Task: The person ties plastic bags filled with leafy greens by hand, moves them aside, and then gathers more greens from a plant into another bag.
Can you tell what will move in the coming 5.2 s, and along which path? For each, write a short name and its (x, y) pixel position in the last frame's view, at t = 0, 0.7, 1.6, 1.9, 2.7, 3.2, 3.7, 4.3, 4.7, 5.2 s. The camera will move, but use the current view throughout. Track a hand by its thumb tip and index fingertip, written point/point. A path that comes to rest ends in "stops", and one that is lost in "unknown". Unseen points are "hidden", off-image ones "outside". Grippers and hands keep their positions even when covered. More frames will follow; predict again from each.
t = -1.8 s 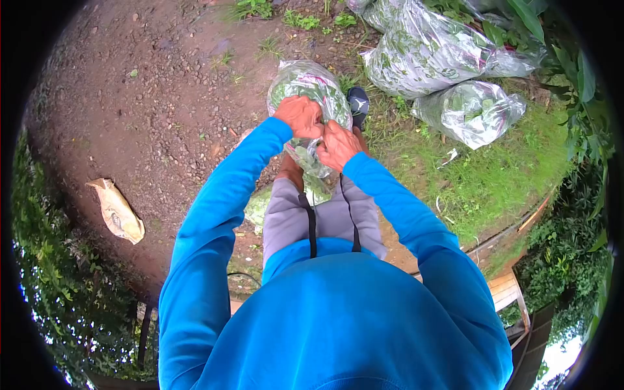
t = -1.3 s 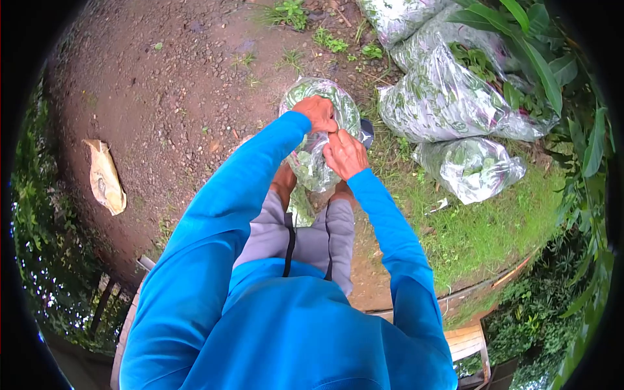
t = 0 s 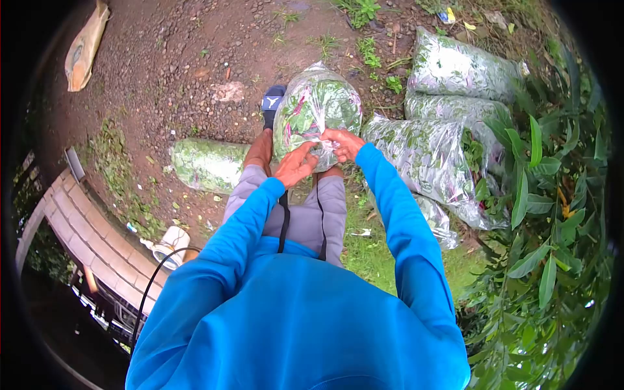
clear plastic bag of greens: (318, 115) (316, 115) (317, 115) (316, 115) (304, 116) (313, 109) (321, 105) (331, 102) (330, 99) (332, 107)
left hand: (316, 157)/(316, 147) (319, 153)/(314, 149) (330, 150)/(328, 149) (313, 157)/(315, 155) (302, 156)/(307, 156) (301, 142)/(302, 143) (300, 134)/(302, 133) (321, 139)/(320, 134) (326, 142)/(320, 132) (318, 135)/(329, 132)
right hand: (323, 132)/(324, 139) (330, 123)/(328, 134) (332, 141)/(331, 141) (333, 131)/(330, 138) (329, 143)/(327, 147) (362, 114)/(357, 126) (377, 114)/(368, 126) (327, 138)/(320, 141) (315, 141)/(311, 131) (325, 138)/(315, 136)

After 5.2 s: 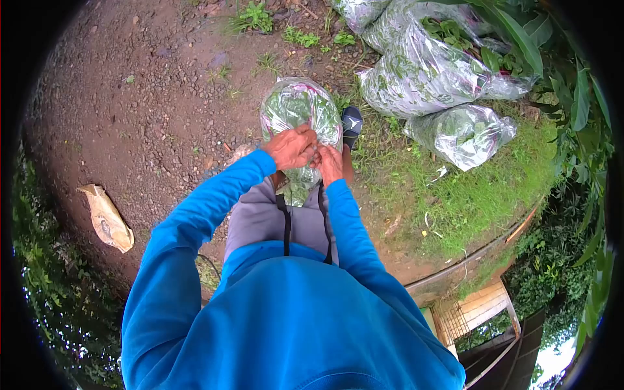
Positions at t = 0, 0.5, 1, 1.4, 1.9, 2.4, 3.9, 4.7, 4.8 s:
clear plastic bag of greens: (300, 115) (292, 121) (284, 118) (275, 114) (272, 118) (267, 123) (291, 112) (282, 118) (282, 117)
left hand: (309, 147)/(315, 137) (305, 148)/(309, 142) (288, 141)/(306, 139) (287, 141)/(304, 137) (306, 160)/(305, 140) (302, 175)/(298, 151) (301, 156)/(296, 144) (290, 146)/(293, 153) (287, 144)/(290, 155)
right hand: (322, 141)/(314, 145) (319, 144)/(316, 148) (315, 135)/(315, 140) (312, 132)/(315, 133) (308, 133)/(308, 137) (306, 130)/(304, 136) (306, 128)/(306, 143) (303, 126)/(306, 138) (305, 124)/(311, 135)

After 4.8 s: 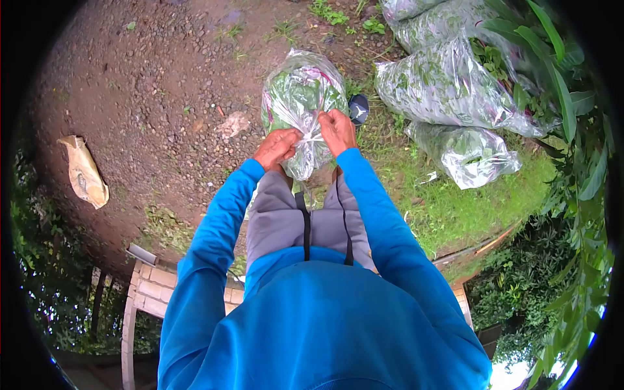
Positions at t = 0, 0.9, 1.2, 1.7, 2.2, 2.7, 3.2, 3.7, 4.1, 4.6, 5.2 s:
clear plastic bag of greens: (304, 102) (313, 103) (317, 91) (324, 94) (273, 138) (231, 165) (218, 146) (194, 152) stops
large plastic bag of red-stemmed greens: (439, 85) (439, 85) (439, 85) (439, 85) (439, 85) (439, 85) (439, 85) (439, 85) (439, 85) (497, 105) (498, 97)
left hand: (298, 130)/(298, 143) (302, 165)/(295, 154) (285, 164)/(291, 157) (279, 176)/(292, 173) (227, 238)/(234, 233) (196, 230)/(199, 226) (171, 222)/(175, 216) (251, 168)/(257, 170) (392, 97)/(389, 101) (505, 98)/(497, 81) (468, 138)/(459, 141)
right hand: (322, 112)/(326, 125) (317, 92)/(321, 79) (304, 115)/(291, 112) (297, 134)/(302, 125) (211, 209)/(218, 200) (177, 215)/(181, 205) (322, 165)/(334, 160) (402, 187)/(405, 188) (497, 143)/(492, 143) (518, 120)/(516, 123) (525, 101)/(521, 99)

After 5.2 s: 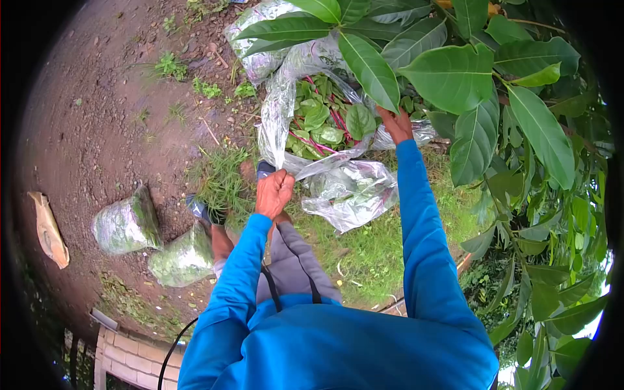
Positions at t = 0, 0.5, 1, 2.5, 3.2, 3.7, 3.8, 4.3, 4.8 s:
large plastic bag of red-stemmed greens: (317, 117) (287, 159) (280, 156) (300, 117) (293, 121) stops
smaller clear plastic bag of greens: (351, 193) (351, 193) (351, 193) (351, 193) (363, 180) (359, 180) (359, 180) (363, 183) (352, 208)
left hand: (290, 176)/(282, 183) (253, 222)/(249, 230) (248, 222)/(245, 231) (273, 157)/(269, 150) (335, 164)/(338, 153) (348, 155)/(345, 142) (348, 154)/(346, 145) (345, 147)/(352, 147) (346, 191)/(349, 195)
right hand: (378, 104)/(380, 105) (316, 130)/(319, 132) (304, 120)/(302, 116) (372, 133)/(374, 139) (384, 197)/(383, 192) (374, 192)/(380, 202) (377, 197)/(377, 202) (388, 208)/(380, 206) (379, 234)/(366, 225)

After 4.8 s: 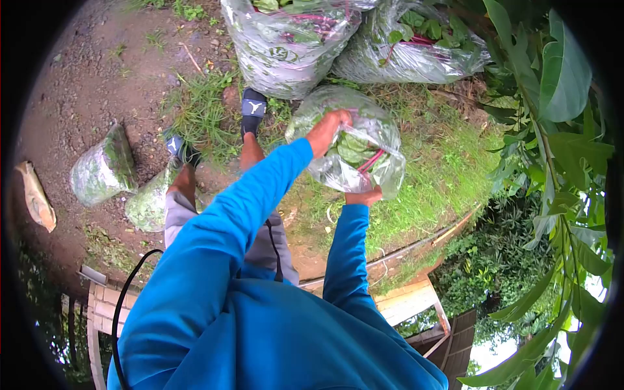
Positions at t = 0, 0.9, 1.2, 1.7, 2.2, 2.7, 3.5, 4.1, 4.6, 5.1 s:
smaller clear plastic bag of greens: (349, 144) (320, 178) (273, 248) (170, 367) outside (98, 321) (69, 307) (68, 299) (60, 293) (59, 280)
left hand: (344, 117)/(347, 124) (305, 168)/(306, 177) (279, 196)/(285, 207) (195, 289)/(200, 291) (149, 301)/(153, 304) (117, 240)/(119, 239) (99, 235)/(102, 232) (94, 234)/(97, 232) (102, 250)/(98, 246) (106, 238)/(99, 209)
right hand: (379, 181)/(365, 168) (379, 205)/(370, 191) (363, 234)/(383, 218) (359, 289)/(348, 291) (196, 265)/(201, 266) (134, 190)/(133, 190) (94, 205)/(92, 195) (144, 265)/(150, 251) (102, 216)/(110, 207) (106, 195)/(111, 184)

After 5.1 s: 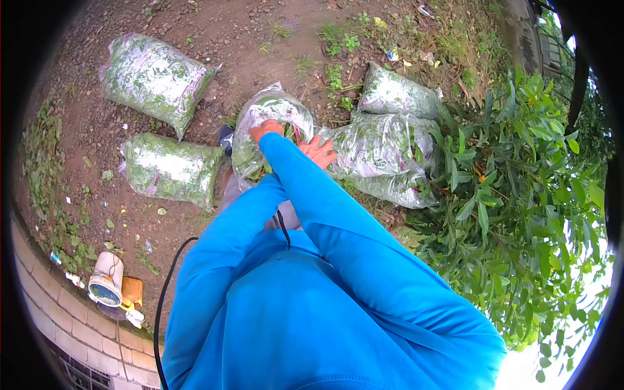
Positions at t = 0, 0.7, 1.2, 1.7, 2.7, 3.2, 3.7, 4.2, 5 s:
smaller clear plastic bag of greens: (273, 129) (283, 124) (285, 128) (292, 138) (296, 133) (300, 132) (308, 132) (302, 133) (274, 138)
left hand: (328, 176)/(336, 156) (316, 169)/(319, 157) (312, 172)/(312, 161) (296, 185)/(291, 183) (267, 135)/(271, 140) (289, 106)/(294, 116) (291, 82)/(301, 91) (312, 104)/(305, 113) (306, 168)/(292, 162)
right hand: (255, 128)/(263, 127) (254, 123)/(255, 132) (251, 139)/(261, 142) (288, 162)/(289, 159) (290, 163)/(291, 154) (291, 164)/(296, 159) (306, 139)/(308, 136) (301, 143)/(305, 143) (285, 150)/(290, 148)

